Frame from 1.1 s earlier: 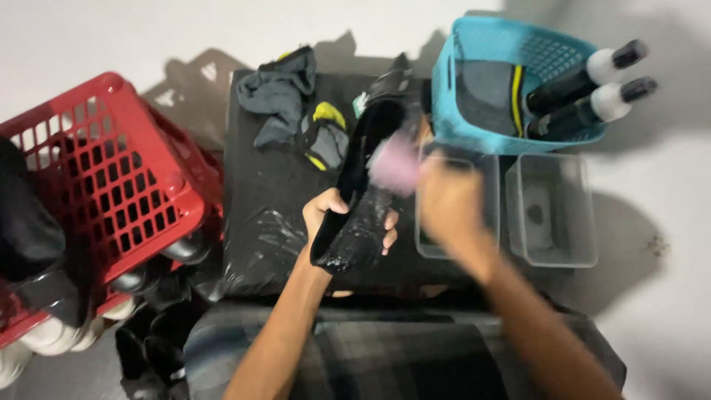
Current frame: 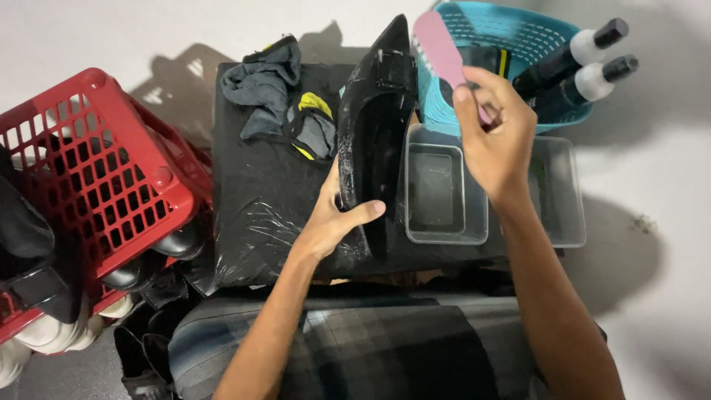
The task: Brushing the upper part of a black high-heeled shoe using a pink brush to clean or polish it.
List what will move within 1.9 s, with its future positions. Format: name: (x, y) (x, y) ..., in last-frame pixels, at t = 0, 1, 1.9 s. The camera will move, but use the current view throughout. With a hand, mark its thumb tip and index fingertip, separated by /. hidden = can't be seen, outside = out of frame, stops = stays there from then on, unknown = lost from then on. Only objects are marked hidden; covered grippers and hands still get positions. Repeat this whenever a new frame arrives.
black high-heeled shoe: (374, 133) (370, 145) (376, 153)
pink brush: (444, 58) (420, 79) (416, 62)
right hand: (459, 91)/(460, 72) (443, 112)/(430, 95) (441, 103)/(440, 76)

